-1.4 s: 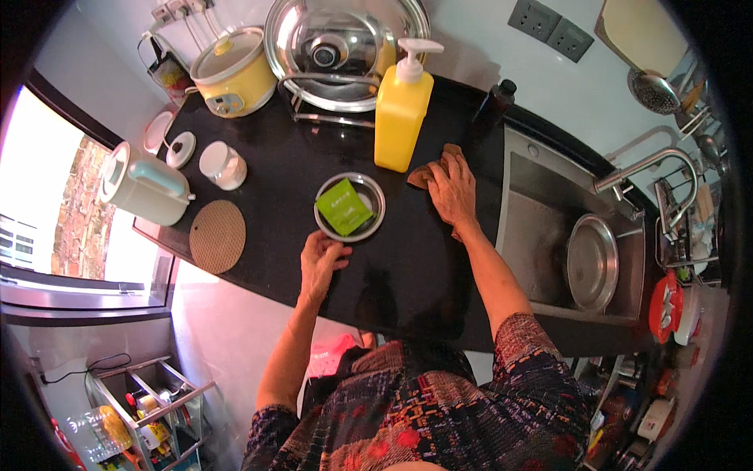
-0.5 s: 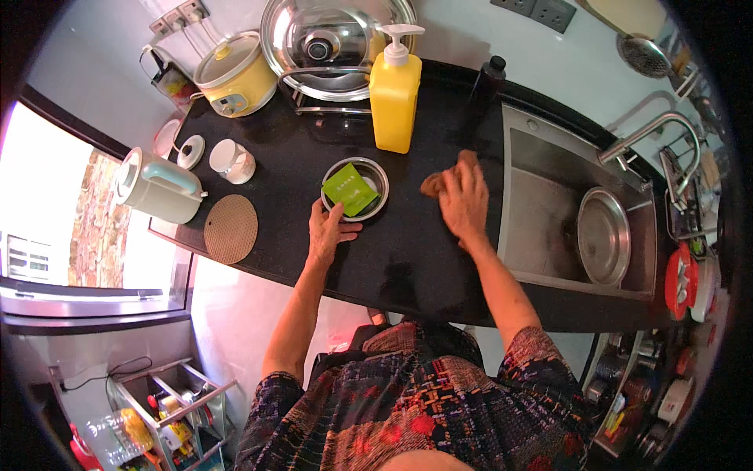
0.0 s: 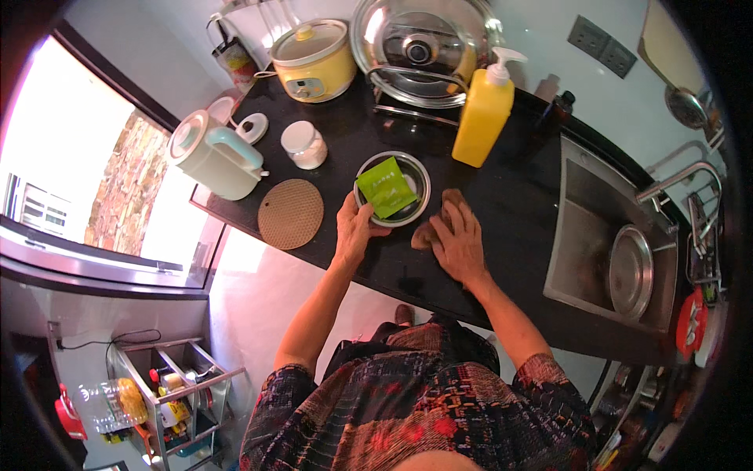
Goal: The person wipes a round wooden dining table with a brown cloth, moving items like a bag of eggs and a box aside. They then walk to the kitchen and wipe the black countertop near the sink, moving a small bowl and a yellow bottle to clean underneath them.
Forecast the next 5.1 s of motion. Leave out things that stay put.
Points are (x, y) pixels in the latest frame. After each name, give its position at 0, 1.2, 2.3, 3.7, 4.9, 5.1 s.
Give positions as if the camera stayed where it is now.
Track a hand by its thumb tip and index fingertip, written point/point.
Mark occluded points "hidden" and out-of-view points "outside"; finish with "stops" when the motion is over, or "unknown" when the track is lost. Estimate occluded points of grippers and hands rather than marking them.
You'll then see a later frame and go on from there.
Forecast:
brown cloth: (437, 221) (533, 297) (515, 314) (437, 269) (454, 309) (415, 282)
small steel bowl with green packet: (392, 188) (426, 218) (436, 231) (368, 182) stops
left hand: (370, 204)/(373, 190) (399, 232)/(395, 218) (417, 245)/(412, 234) (367, 256)/(355, 253) (323, 360)/(321, 355) (318, 372)/(317, 366)
right hand: (439, 240)/(436, 221) (520, 317)/(528, 304) (494, 327)/(492, 313) (397, 285)/(377, 279) (462, 322)/(450, 322) (408, 299)/(396, 300)

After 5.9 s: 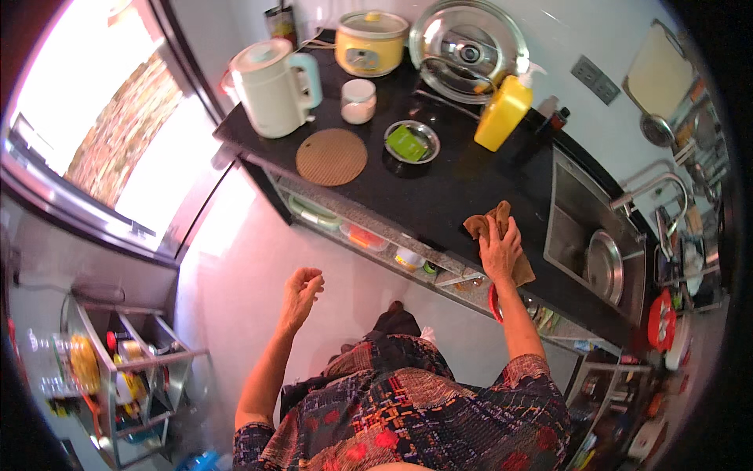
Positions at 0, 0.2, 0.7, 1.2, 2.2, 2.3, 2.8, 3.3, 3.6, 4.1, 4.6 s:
brown cloth: (498, 238) (486, 215) (461, 154) (488, 226) (458, 230) (477, 237) (488, 214) (493, 190) (459, 207) (355, 202) (410, 215)
left hand: (320, 278)/(320, 275) (346, 249)/(345, 244) (392, 172)/(375, 165) (386, 156)/(380, 154) (395, 154)/(390, 153) (396, 154)/(392, 154) (393, 154)/(385, 157) (384, 153)/(375, 158) (348, 181)/(348, 181) (299, 223)/(302, 220) (317, 237)/(320, 235)
right hand: (482, 237)/(489, 216) (470, 212)/(475, 195) (438, 150)/(440, 134) (468, 229)/(474, 211) (483, 226)/(485, 206) (515, 229)/(529, 218) (489, 209)/(495, 191) (500, 179)/(504, 166) (463, 203)/(469, 185) (357, 216)/(353, 203) (422, 223)/(424, 212)

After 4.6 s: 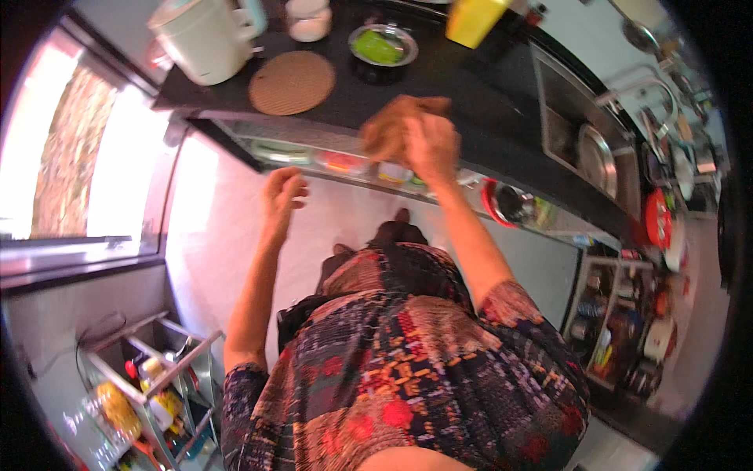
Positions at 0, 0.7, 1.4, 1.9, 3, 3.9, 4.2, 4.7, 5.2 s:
brown cloth: (398, 126) (428, 128) (359, 139) (299, 163) (233, 200) hidden hidden hidden hidden
grey cloth: hidden hidden hidden hidden hidden (369, 137) (389, 101) (515, 75) (460, 97)
left hand: (299, 175)/(301, 172) (308, 204)/(310, 199) (322, 147)/(318, 136) (273, 154)/(272, 146) (225, 186)/(231, 188) (262, 163)/(264, 162) (281, 149)/(280, 143) (391, 127)/(395, 110) (400, 127)/(400, 108)
right hand: (413, 133)/(413, 121) (444, 131)/(439, 120) (372, 154)/(360, 150) (319, 178)/(303, 177) (285, 128)/(289, 123) (385, 133)/(403, 117) (386, 120)/(392, 106) (503, 86)/(506, 78) (461, 117)/(455, 107)

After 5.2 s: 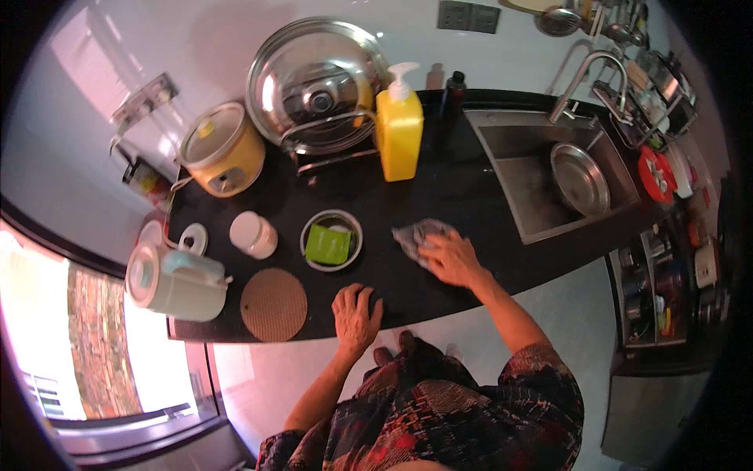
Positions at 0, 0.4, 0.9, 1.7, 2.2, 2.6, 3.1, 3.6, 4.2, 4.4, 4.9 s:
grey cloth: (421, 239) (429, 239) (436, 249) (431, 195) (459, 240) (472, 234) (464, 262) (518, 219) (482, 247) stops
small steel bowl with green packet: (331, 240) (331, 240) (358, 240) (443, 242) (416, 204) (431, 227) (446, 208) (436, 216) (427, 220) (440, 209) (440, 209)
left hand: (379, 303)/(371, 289) (349, 278)/(329, 271) (351, 254)/(342, 252) (431, 242)/(407, 230) (408, 207)/(384, 200) (420, 231)/(402, 216) (443, 212)/(422, 203) (431, 221)/(415, 215) (416, 219)/(398, 211) (453, 178)/(441, 156) (460, 109)/(435, 96)
right hand: (429, 260)/(421, 252) (432, 254)/(428, 238) (442, 250)/(433, 241) (441, 192)/(421, 189) (454, 200)/(432, 192) (474, 213)/(459, 202) (468, 231)/(451, 228) (515, 215)/(509, 205) (492, 263)/(483, 252) stops

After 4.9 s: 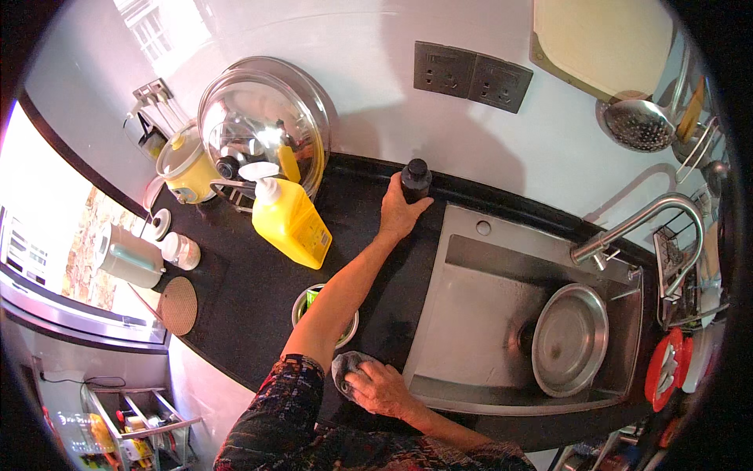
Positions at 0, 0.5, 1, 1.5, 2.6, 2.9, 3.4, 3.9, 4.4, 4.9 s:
grey cloth: (351, 371) (434, 250) (387, 366) (426, 367) (426, 372) (429, 365) (398, 323) (378, 358) (359, 425) (273, 406)
yellow pump bottle: (291, 223) (291, 223) (291, 223) (291, 223) (288, 223) (296, 221) (361, 280) (347, 344) (323, 394) (236, 365)
small dark bottle: (414, 184) (411, 254) (403, 258) (399, 167) (369, 154) stops
left hand: (432, 201)/(407, 173) (420, 274)/(407, 233) (417, 271)/(403, 242) (418, 181)/(393, 161) (303, 228)/(247, 209) (313, 222)/(274, 206) (408, 318)/(341, 272) (371, 373)/(331, 317) (323, 434)/(294, 368) (234, 397)/(211, 348)
right hand: (355, 389)/(351, 376) (438, 268)/(443, 247) (415, 319)/(395, 309) (437, 346)/(428, 332) (442, 353)/(433, 339) (452, 337)/(449, 317) (405, 301)/(417, 266) (380, 364)/(389, 314) (335, 370)/(320, 336) (277, 415)/(276, 392)

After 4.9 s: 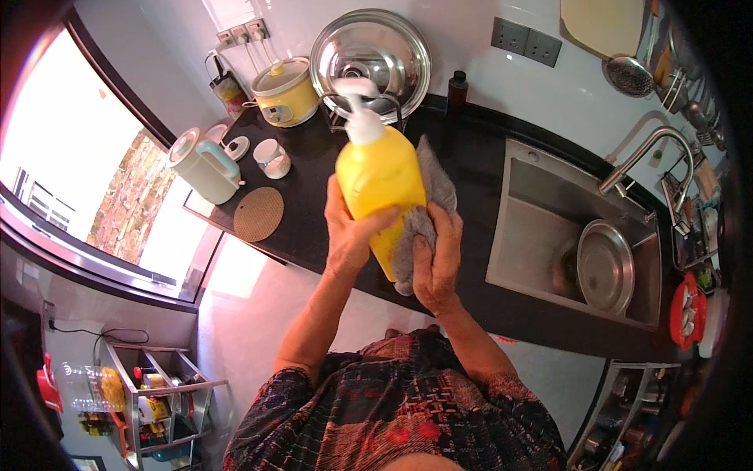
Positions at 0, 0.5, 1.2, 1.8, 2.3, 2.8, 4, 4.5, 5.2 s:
grey cloth: (424, 224) (419, 297) (389, 282) (373, 277) (353, 257) (395, 321) (288, 268) (362, 339) (357, 251)
yellow pump bottle: (382, 194) (354, 219) (305, 252) (351, 281) (339, 285) (296, 278) (273, 289) (266, 280) (330, 267)
left hand: (391, 210)/(368, 170) (343, 241)/(338, 182) (335, 253)/(274, 227) (374, 291)/(301, 250) (354, 300)/(290, 255) (292, 302)/(278, 258) (292, 305)/(258, 265) (257, 298)/(241, 265) (363, 292)/(312, 240)
right hand: (427, 233)/(431, 205) (414, 232)/(395, 224) (382, 257)/(364, 233) (343, 227)/(329, 213) (328, 218)/(305, 205) (364, 268)/(338, 261) (279, 269)/(267, 227) (346, 274)/(326, 276) (345, 228)/(330, 209)

